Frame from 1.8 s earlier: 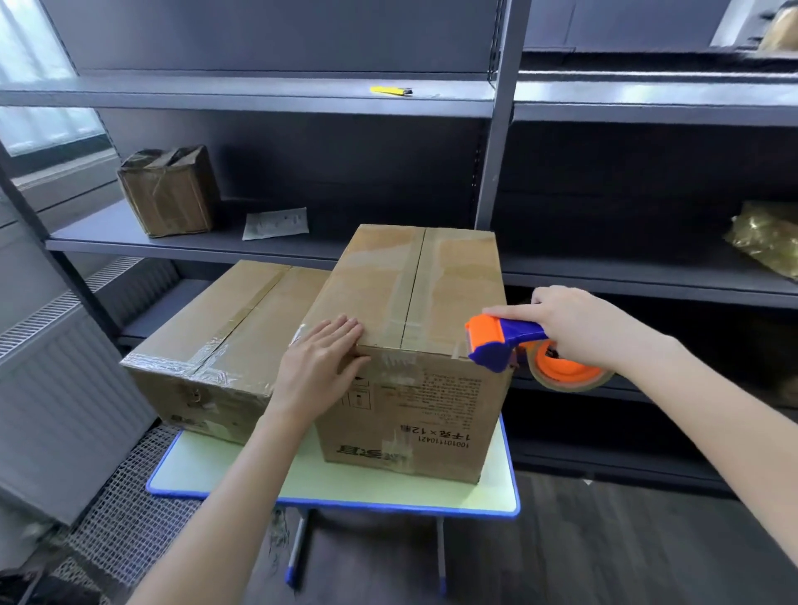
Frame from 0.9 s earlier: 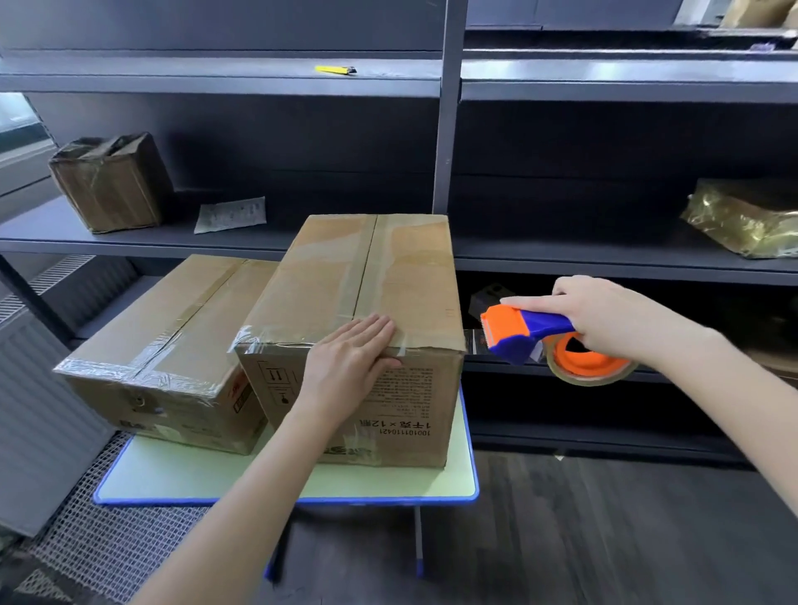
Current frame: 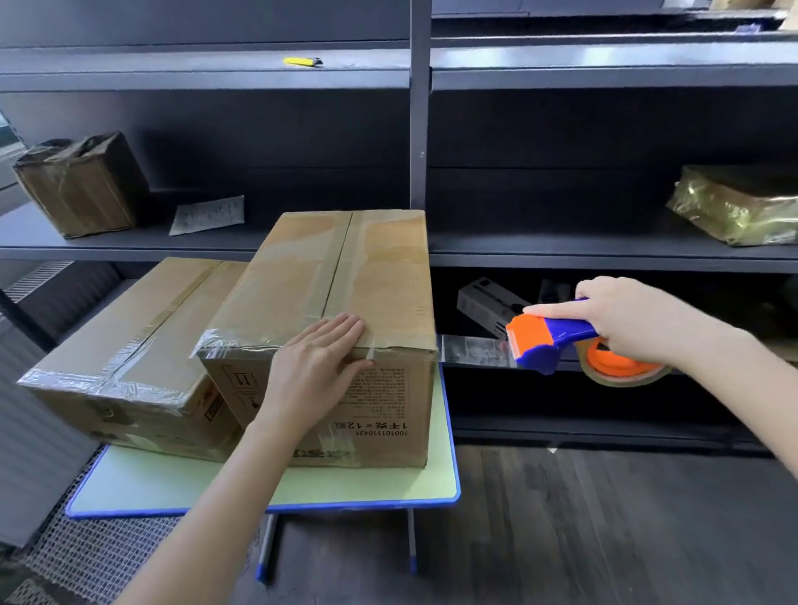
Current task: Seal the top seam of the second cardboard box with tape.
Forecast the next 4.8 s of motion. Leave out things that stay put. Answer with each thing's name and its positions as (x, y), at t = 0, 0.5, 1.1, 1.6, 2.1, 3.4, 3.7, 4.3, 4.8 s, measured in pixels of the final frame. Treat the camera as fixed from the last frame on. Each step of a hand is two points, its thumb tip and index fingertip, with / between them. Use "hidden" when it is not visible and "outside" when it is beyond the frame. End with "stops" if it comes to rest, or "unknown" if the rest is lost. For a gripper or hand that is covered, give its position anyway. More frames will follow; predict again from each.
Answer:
orange and blue tape dispenser: (589, 347) (533, 376) (523, 397) (494, 299) (385, 260) (377, 273) stops
left hand: (366, 364)/(354, 327) (454, 376)/(442, 341) (435, 378)/(440, 349) (424, 358)/(435, 364) (385, 360)/(395, 345) (236, 354)/(239, 332) (209, 360)/(190, 367) (180, 369)/(201, 371) (191, 350)/(185, 339)
right hand: (587, 312)/(521, 290) (529, 328)/(469, 324) (498, 369)/(461, 365) (492, 311)/(497, 250) (392, 291)/(380, 223) (275, 352)/(242, 322) (204, 346)/(192, 310) (205, 358)/(194, 323) (188, 355)/(188, 318)

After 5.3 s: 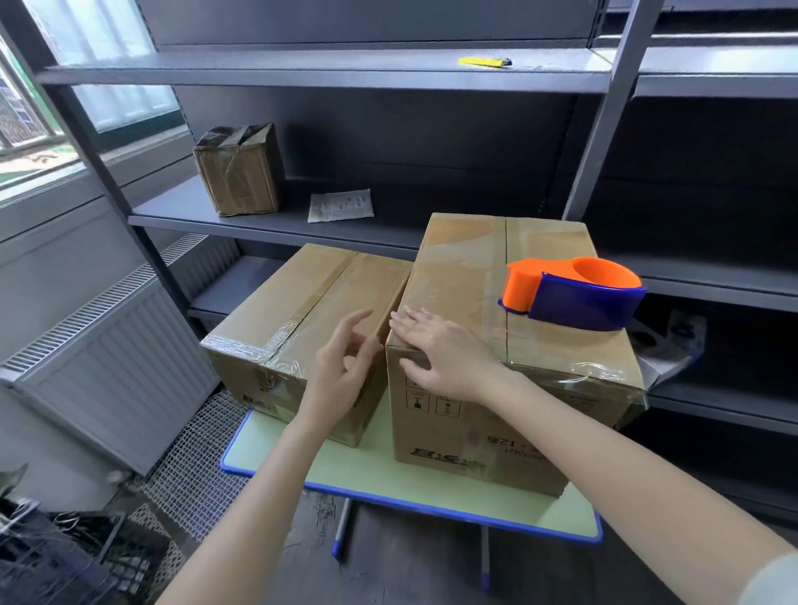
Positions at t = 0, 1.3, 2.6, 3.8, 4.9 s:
tall printed cardboard box: (506, 351) (506, 351) (506, 351) (527, 356) (535, 369)
left hand: (377, 341)/(378, 315) (620, 386)/(621, 359) (617, 382)/(631, 364) (485, 380)/(478, 354) (479, 360)/(483, 335)
right hand: (401, 352)/(387, 312) (647, 384)/(645, 387) (632, 376)/(642, 394) (568, 372)/(533, 349) (433, 403)/(489, 336)

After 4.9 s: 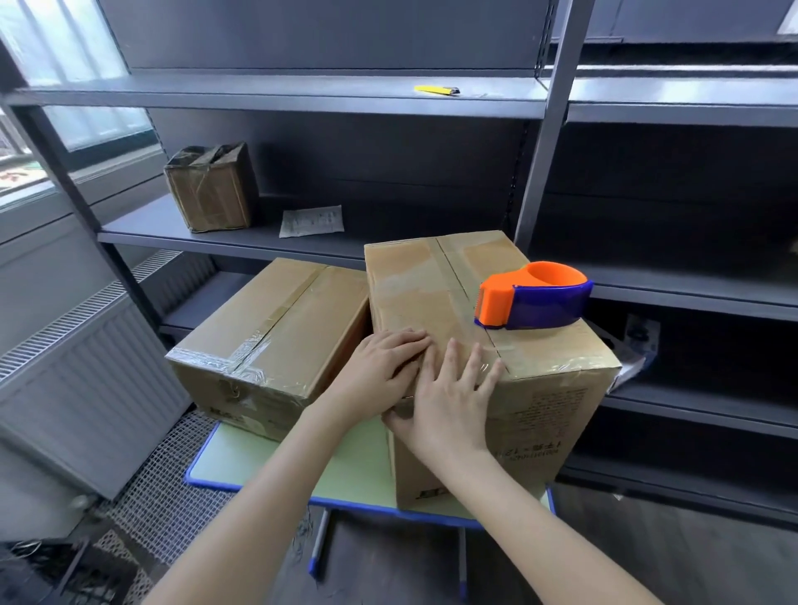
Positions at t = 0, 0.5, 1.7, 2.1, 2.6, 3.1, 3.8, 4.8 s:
orange and blue tape dispenser: (534, 297) (534, 297) (534, 297) (534, 297) (534, 297) (534, 297) (534, 297) (409, 230)
tall printed cardboard box: (480, 368) (475, 384) (496, 388) (491, 387) (499, 393) (495, 394) (444, 381) (450, 356)
left hand: (423, 360)/(431, 338) (424, 316)/(417, 293) (406, 336)/(378, 335) (410, 321)/(420, 300) (436, 348)/(426, 319) (423, 330)/(427, 304) (453, 400)/(411, 346) (402, 246)/(392, 246)
right hand: (382, 402)/(436, 338) (521, 473)/(501, 383) (576, 403)/(552, 352) (445, 400)/(454, 343) (523, 419)/(490, 372) (388, 429)/(421, 363) (531, 397)/(492, 363) (478, 330)/(490, 335)

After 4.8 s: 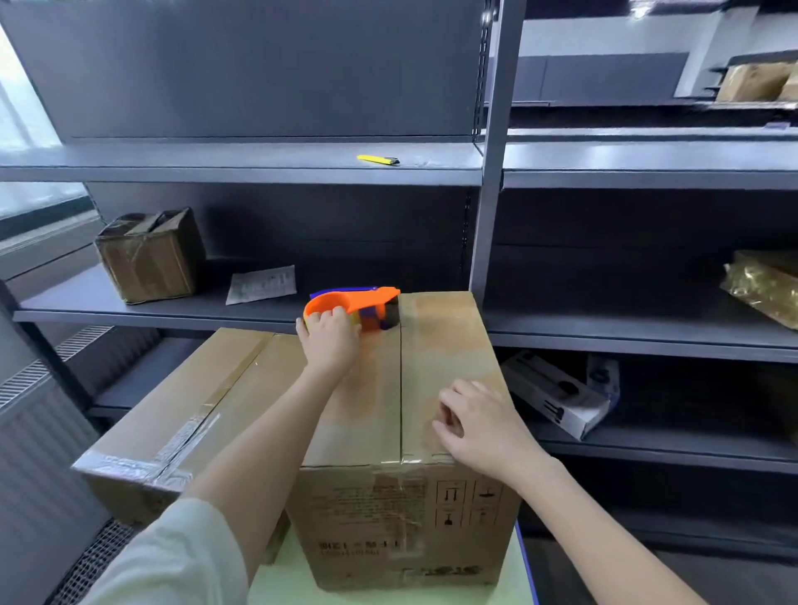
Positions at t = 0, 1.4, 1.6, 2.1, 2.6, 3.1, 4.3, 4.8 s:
orange and blue tape dispenser: (352, 308) (394, 384) (383, 387) (317, 471) (381, 494) (370, 486) (331, 502) (461, 487)
left hand: (350, 318)/(339, 318) (343, 376)/(351, 381) (343, 378)/(344, 380) (289, 429)/(284, 430) (257, 437)/(248, 457) (265, 442)/(252, 470) (317, 471)/(308, 436) (315, 479)/(306, 439)
right hand: (432, 415)/(446, 419) (424, 366)/(381, 314) (412, 363)/(375, 313) (374, 390)/(311, 353) (415, 400)/(353, 369) (409, 400)/(351, 370) (368, 399)/(317, 375) (459, 387)/(390, 367)

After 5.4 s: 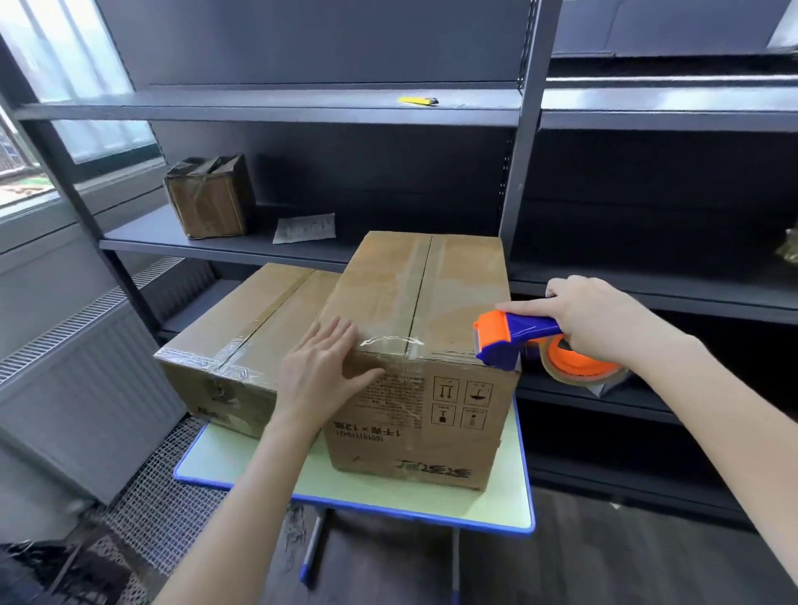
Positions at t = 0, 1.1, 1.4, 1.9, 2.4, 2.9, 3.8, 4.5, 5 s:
orange and blue tape dispenser: (549, 344) (573, 356) (618, 364) (641, 370) (601, 381) (596, 341) (465, 300) stops
left hand: (379, 378)/(353, 335) (481, 381)/(466, 344) (476, 384)/(468, 340) (482, 393)/(469, 343) (532, 385)/(528, 359) (516, 367)/(521, 362) (433, 366)/(437, 354) (356, 358)/(359, 342) (290, 348)/(297, 370)
right hand: (544, 309)/(490, 276) (584, 326)/(526, 289) (625, 341)/(574, 299) (649, 337)/(587, 308) (591, 335)/(538, 325) (596, 337)/(575, 287) (452, 336)/(454, 285) (376, 351)/(369, 325) (317, 342)/(310, 327)

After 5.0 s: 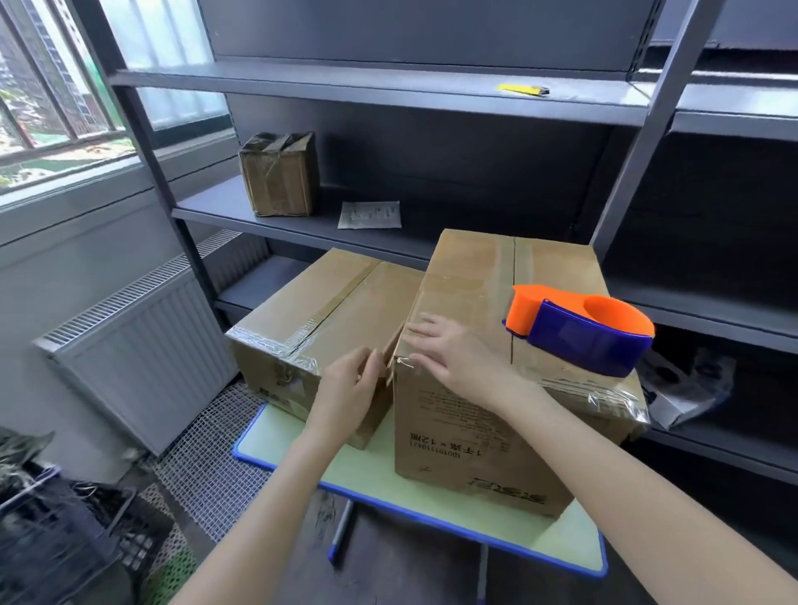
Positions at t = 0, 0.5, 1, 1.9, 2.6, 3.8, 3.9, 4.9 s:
left hand: (376, 353)/(381, 377) (392, 362)/(392, 381) (391, 365)/(390, 356) (483, 376)/(481, 348) (553, 396)/(557, 370) (642, 410)/(646, 394) (637, 411)/(644, 393) (630, 409)/(634, 385)
right hand: (409, 352)/(398, 332) (400, 356)/(384, 334) (400, 363)/(384, 335) (485, 373)/(476, 328) (579, 404)/(556, 366) (645, 411)/(648, 425) (639, 413)/(649, 424) (642, 398)/(645, 400)

